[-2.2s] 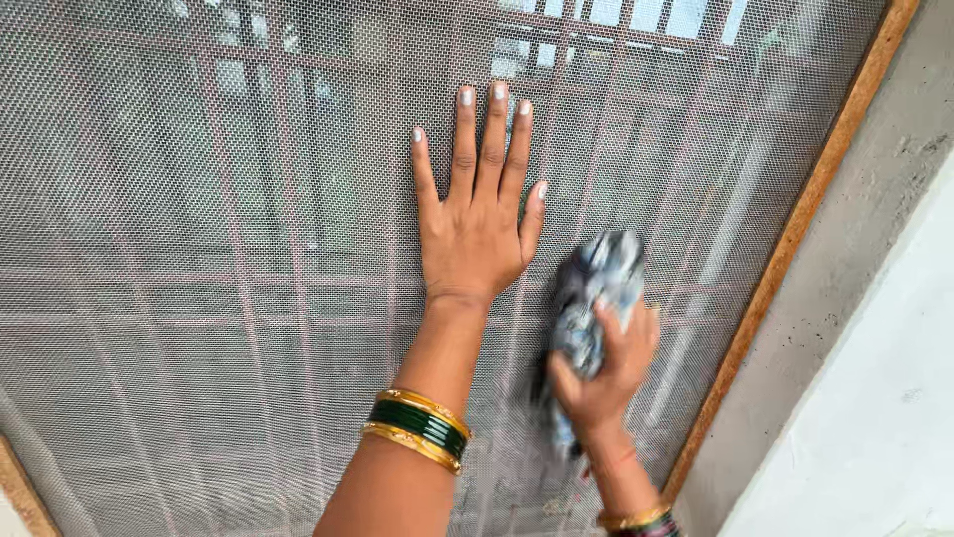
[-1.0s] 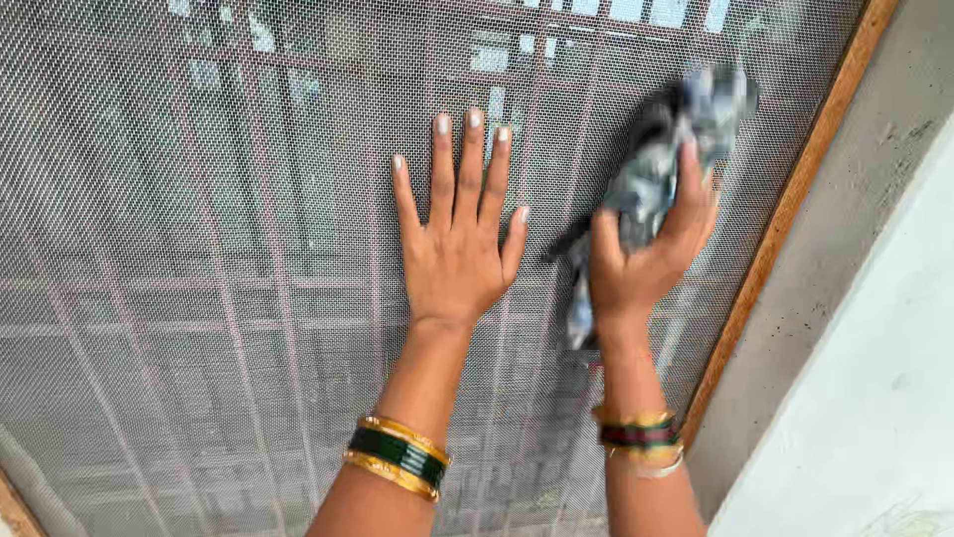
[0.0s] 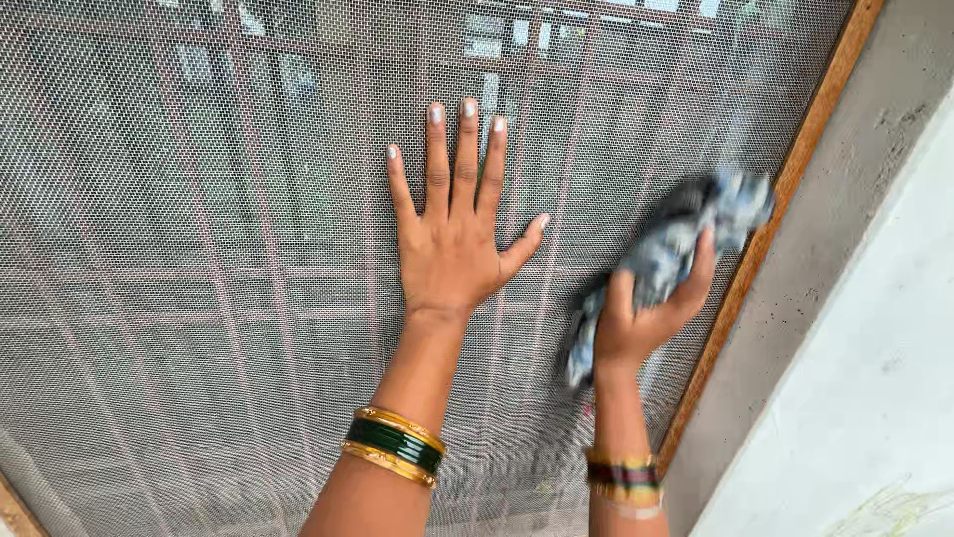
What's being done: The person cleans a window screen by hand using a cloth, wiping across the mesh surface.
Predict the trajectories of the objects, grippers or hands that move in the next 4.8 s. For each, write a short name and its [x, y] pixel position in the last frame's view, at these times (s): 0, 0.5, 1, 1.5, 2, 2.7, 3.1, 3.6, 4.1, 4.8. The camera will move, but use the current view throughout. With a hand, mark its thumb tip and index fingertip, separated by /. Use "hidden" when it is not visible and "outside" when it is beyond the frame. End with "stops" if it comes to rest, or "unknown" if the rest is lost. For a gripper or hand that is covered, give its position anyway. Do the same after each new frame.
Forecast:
blue-gray patterned cloth: [671, 254] [694, 228] [666, 342] [673, 191] [591, 354] [471, 162] [475, 137] [452, 57] [466, 308] [480, 265]
left hand: [545, 214]/[496, 121] [547, 216]/[499, 122] [548, 221]/[502, 127] [540, 225]/[494, 134] [540, 227]/[495, 140] [494, 227]/[469, 160] [521, 244]/[477, 170] [499, 127]/[491, 46] [474, 353]/[486, 316] [487, 320]/[499, 282]
right hand: [627, 266]/[708, 231] [656, 246]/[733, 197] [633, 355]/[699, 330] [627, 220]/[703, 168] [555, 372]/[605, 337] [564, 148]/[593, 55] [608, 71]/outside [599, 70]/outside [597, 80]/[629, 24] [601, 80]/[628, 18]

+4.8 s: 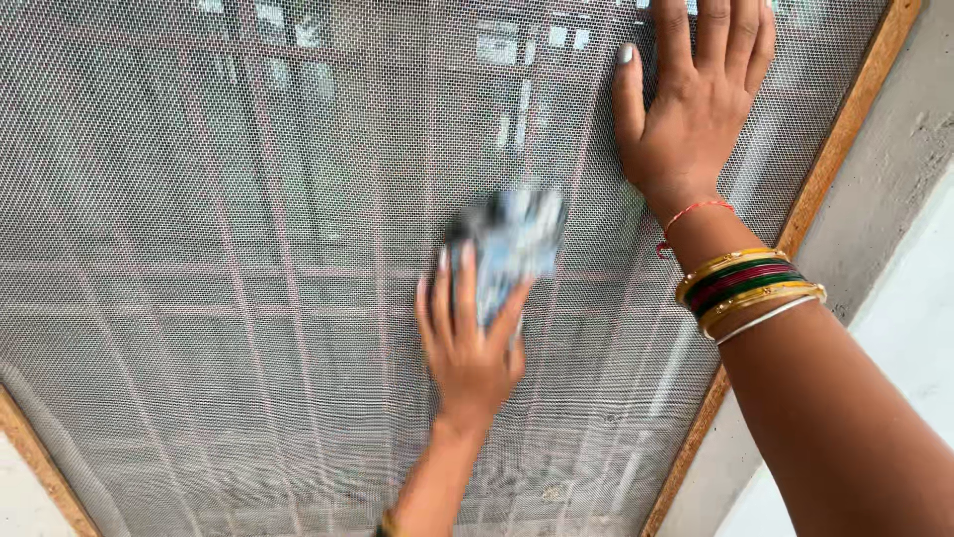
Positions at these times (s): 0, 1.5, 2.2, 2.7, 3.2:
blue-gray patterned cloth: [504, 251] [511, 114] [454, 92] [571, 281] [516, 241]
left hand: [510, 307]/[524, 267] [525, 201]/[533, 158] [506, 158]/[499, 103] [540, 324]/[568, 302] [520, 306]/[534, 273]

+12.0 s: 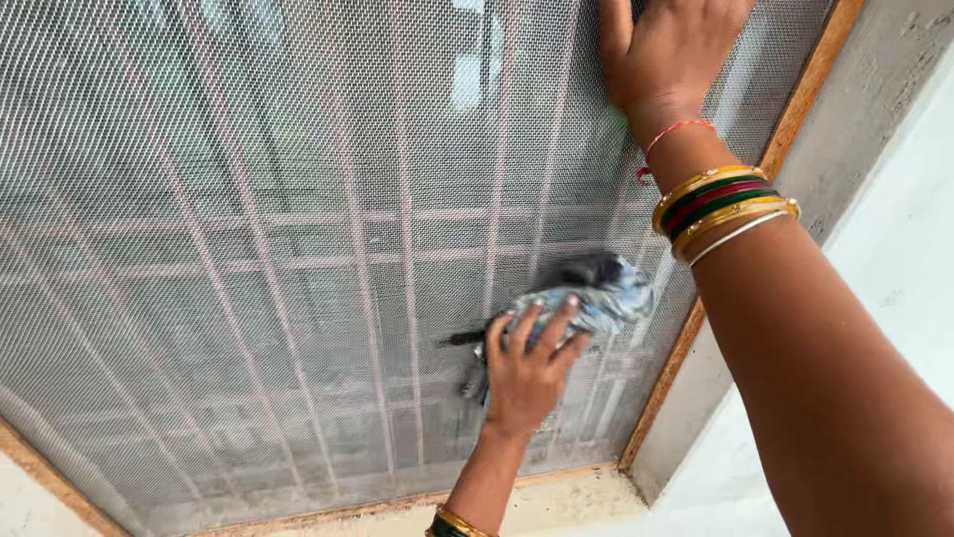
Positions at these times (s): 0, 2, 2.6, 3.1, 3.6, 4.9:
blue-gray patterned cloth: [574, 306] [408, 224] [543, 312] [276, 238] [470, 252] [346, 224]
left hand: [562, 342]/[577, 333] [423, 297]/[420, 264] [527, 355]/[544, 338] [359, 292]/[334, 259] [455, 317]/[463, 290] [402, 287]/[375, 257]

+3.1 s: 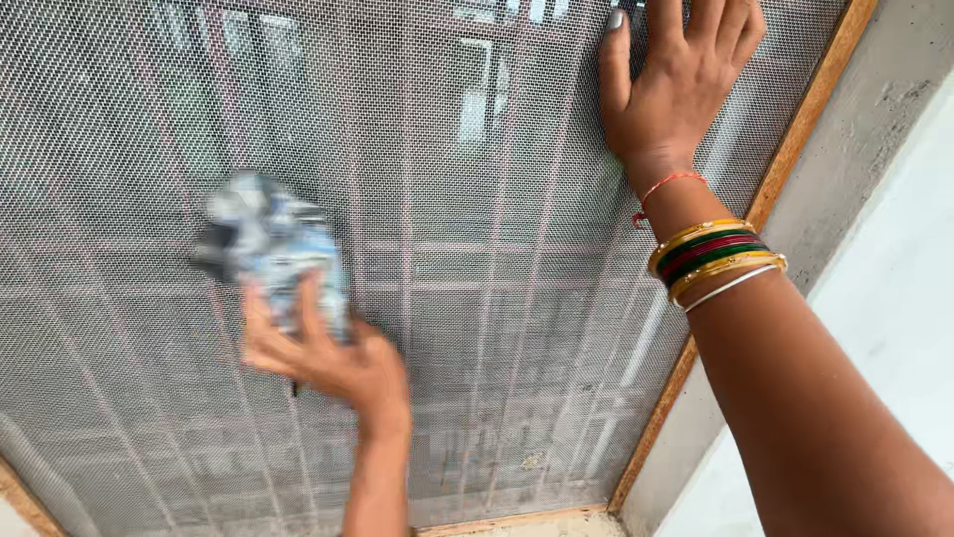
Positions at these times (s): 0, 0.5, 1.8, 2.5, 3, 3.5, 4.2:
blue-gray patterned cloth: [277, 254] [471, 278] [348, 243] [231, 253] [535, 347] [331, 264] [201, 282]
left hand: [356, 312]/[333, 277] [451, 343]/[461, 315] [399, 309]/[374, 278] [322, 302]/[288, 269] [507, 394]/[532, 371] [389, 324]/[369, 286] [287, 328]/[248, 292]
right hand: [616, 24]/outside [611, 33]/outside [612, 28]/outside [610, 41]/outside [616, 49]/outside [616, 39]/outside [607, 52]/outside

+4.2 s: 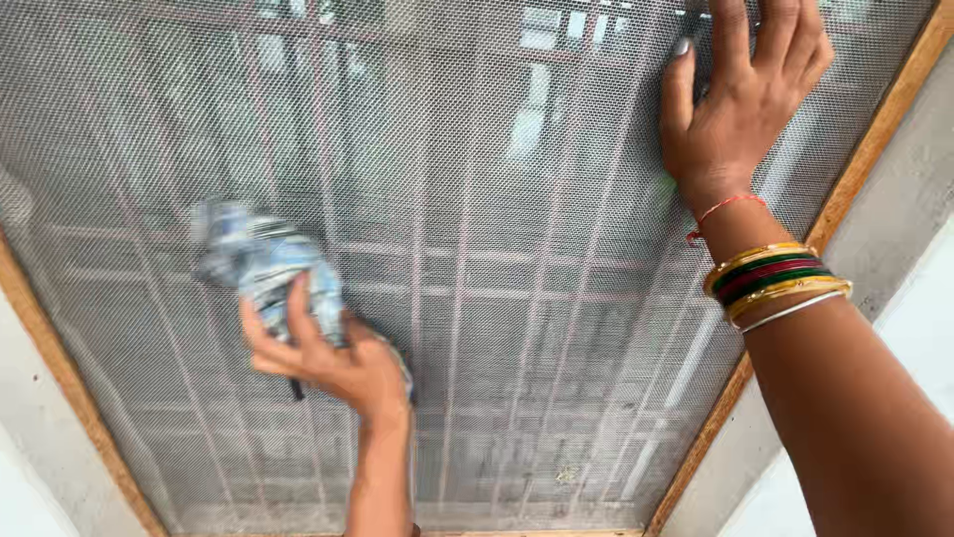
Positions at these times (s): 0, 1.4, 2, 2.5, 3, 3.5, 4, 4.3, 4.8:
blue-gray patterned cloth: [276, 272] [440, 253] [460, 231] [161, 289] [514, 269] [178, 330] [439, 312] [163, 372] [440, 347]
left hand: [348, 319]/[317, 283] [429, 323]/[439, 286] [464, 315]/[470, 271] [253, 320]/[214, 279] [496, 333]/[513, 300] [279, 358]/[217, 330] [437, 381]/[443, 346] [247, 387]/[192, 370] [422, 412]/[444, 379]
right hand: [686, 59]/outside [689, 49]/outside [580, 153]/[605, 88] [593, 158]/[606, 96] [588, 166]/[597, 101] [579, 196]/[588, 136] [577, 206]/[587, 148] [568, 244]/[589, 189] [519, 344]/[555, 302]

